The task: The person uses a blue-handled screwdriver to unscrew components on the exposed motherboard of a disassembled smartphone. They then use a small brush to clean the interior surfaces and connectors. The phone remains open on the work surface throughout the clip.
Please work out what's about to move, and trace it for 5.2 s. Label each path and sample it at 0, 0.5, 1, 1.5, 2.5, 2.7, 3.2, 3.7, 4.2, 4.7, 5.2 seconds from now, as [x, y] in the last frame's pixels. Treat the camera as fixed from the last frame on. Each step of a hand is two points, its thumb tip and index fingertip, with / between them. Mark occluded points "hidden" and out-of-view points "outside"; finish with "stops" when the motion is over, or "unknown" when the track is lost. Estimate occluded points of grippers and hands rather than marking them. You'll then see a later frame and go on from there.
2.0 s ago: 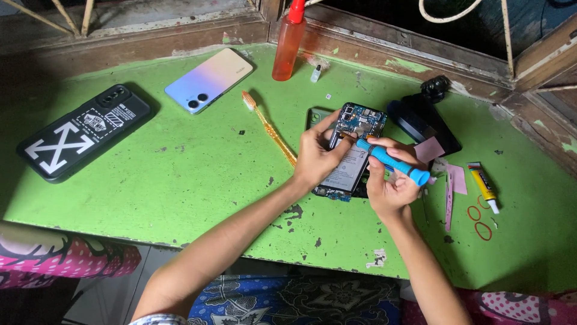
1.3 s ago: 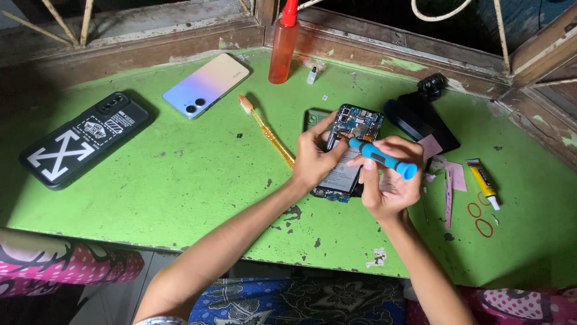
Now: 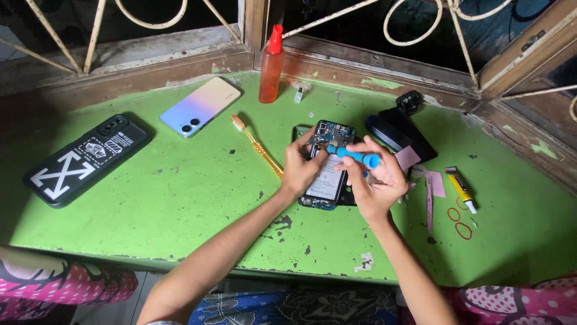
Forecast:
disassembled smartphone with exposed motherboard: [327, 166] [329, 172] [329, 179] [329, 188] [329, 191] [327, 191] [326, 193] [326, 195] [325, 185] [325, 177] [328, 173]
blue-handled screwdriver: [352, 155] [353, 156] [358, 144] [341, 150] [356, 142] [354, 145] [398, 134] [383, 139] [374, 132] [414, 132] [401, 122]
left hand: [326, 155]/[319, 130] [330, 159]/[325, 133] [338, 161]/[337, 137] [342, 168]/[346, 147] [347, 173]/[350, 158] [346, 172]/[349, 158] [338, 175]/[341, 160] [342, 182]/[349, 162] [339, 172]/[346, 148] [337, 161]/[338, 133] [338, 157]/[337, 131]
right hand: [346, 159]/[366, 137] [342, 156]/[354, 144] [354, 148]/[366, 143] [336, 153]/[341, 147] [347, 146]/[352, 133] [344, 149]/[351, 138] [399, 134]/[394, 127] [380, 136]/[380, 131] [367, 170]/[354, 142] [401, 133]/[396, 126] [377, 135]/[370, 134]

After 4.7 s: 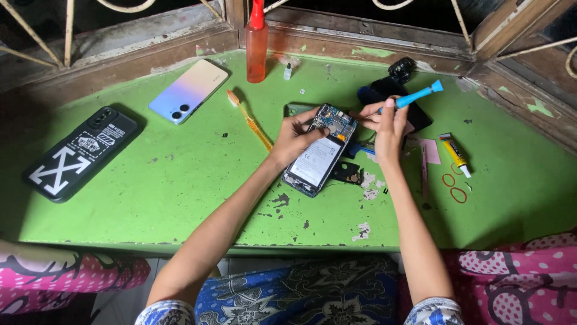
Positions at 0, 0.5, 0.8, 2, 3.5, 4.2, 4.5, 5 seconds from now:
blue-handled screwdriver: [408, 99] [394, 90] [376, 93] [363, 106] [348, 135] [344, 128] [346, 124] [369, 100]
right hand: [394, 101]/[389, 95] [370, 105]/[363, 105] [339, 130]/[354, 107] [337, 133]/[346, 109] [346, 135]/[351, 116] [340, 135]/[347, 114] [336, 134]/[342, 111] [376, 110]/[374, 105]

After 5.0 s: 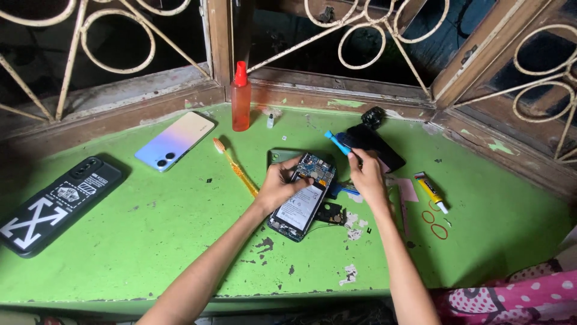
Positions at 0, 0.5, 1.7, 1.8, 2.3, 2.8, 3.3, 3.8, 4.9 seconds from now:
disassembled smartphone with exposed motherboard: [302, 197] [303, 198] [302, 200] [302, 203] [303, 208] stops
blue-handled screwdriver: [342, 146] [330, 151] stops
blue plastic pry pick: hidden hidden [343, 156] [345, 153] [332, 162] stops
left hand: [309, 181]/[308, 157] [316, 183]/[314, 157] [315, 184]/[315, 160] [314, 186]/[314, 162] [319, 193]/[321, 168] [318, 193]/[321, 168] [317, 194]/[320, 169] [318, 193]/[322, 169] [320, 201]/[323, 170]
right hand: [351, 154]/[349, 151] [344, 172]/[347, 168] [348, 160]/[347, 156] [345, 155]/[349, 152] [334, 164]/[335, 147] [333, 164]/[335, 153] [330, 168]/[330, 156] [327, 171]/[330, 156] [322, 178]/[326, 157]

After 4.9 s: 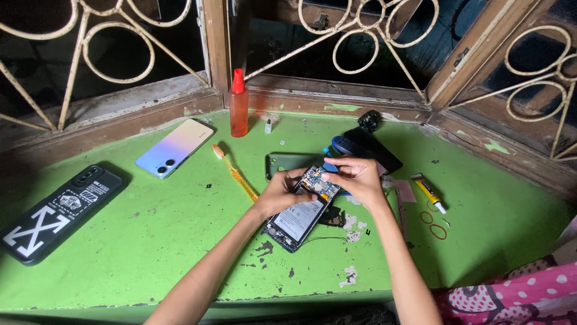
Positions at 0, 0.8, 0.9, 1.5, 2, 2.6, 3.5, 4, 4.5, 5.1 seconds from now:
disassembled smartphone with exposed motherboard: [302, 209] [303, 208] [303, 208] [304, 208] [304, 209] [305, 207] [305, 207] [304, 205] [293, 188] [281, 175]
blue plastic pry pick: [331, 166] [332, 164] [331, 165] [332, 163] [333, 163] [334, 161] [333, 162] [332, 162] [349, 156] [337, 165]
left hand: [318, 202]/[320, 172] [316, 195]/[317, 169] [317, 194]/[318, 168] [319, 192]/[319, 159] [306, 175]/[317, 170] [300, 173]/[312, 164] [309, 176]/[317, 169] [308, 176]/[315, 170] [291, 162]/[296, 151] [271, 147]/[273, 139]
right hand: [320, 178]/[323, 158] [320, 175]/[323, 156] [319, 176]/[322, 156] [320, 173]/[325, 154] [320, 173]/[326, 154] [320, 173]/[329, 153] [320, 173]/[328, 153] [321, 172]/[329, 154] [350, 156]/[350, 146] [338, 162]/[337, 154]

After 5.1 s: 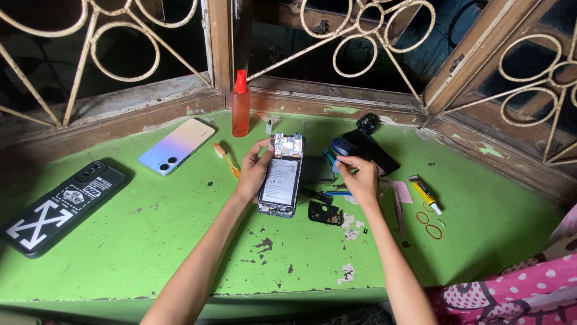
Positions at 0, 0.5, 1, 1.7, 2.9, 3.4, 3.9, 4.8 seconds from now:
disassembled smartphone with exposed motherboard: [281, 176] [281, 177] [283, 179] [287, 182] [286, 184] [287, 182] [288, 184] [283, 162]
blue plastic pry pick: [336, 167] [331, 171] [324, 175] stops
left hand: [272, 148]/[274, 140] [273, 150]/[275, 142] [276, 150]/[278, 142] [281, 157]/[287, 150] [282, 155]/[286, 151] [282, 153]/[286, 148] [284, 157]/[287, 150] [285, 180]/[262, 138]
right hand: [337, 164]/[336, 157] [333, 167]/[333, 161] [332, 171]/[328, 167] [356, 183]/[350, 187] [351, 193]/[343, 198] [378, 189]/[370, 191] stops

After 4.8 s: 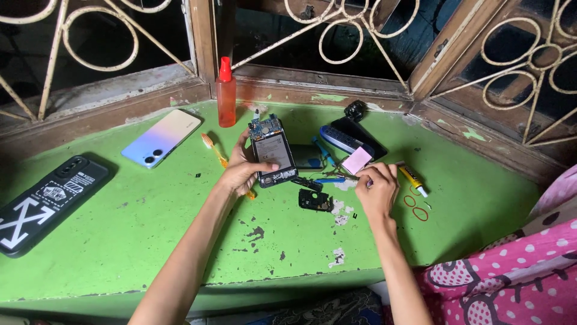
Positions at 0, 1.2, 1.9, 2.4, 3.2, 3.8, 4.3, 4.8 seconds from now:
left hand: [275, 170]/[251, 128] [274, 156]/[260, 134] [266, 145]/[257, 129] [262, 142]/[256, 130] [260, 140]/[256, 131] [259, 137]/[257, 128] [260, 137]/[258, 129] [257, 132]/[257, 128]
right hand: [369, 175]/[360, 179] [356, 180]/[350, 185] [363, 178]/[356, 182] [392, 172]/[380, 175] [409, 174]/[392, 179] [415, 174]/[396, 181] [422, 176]/[404, 181] [347, 183]/[348, 174]

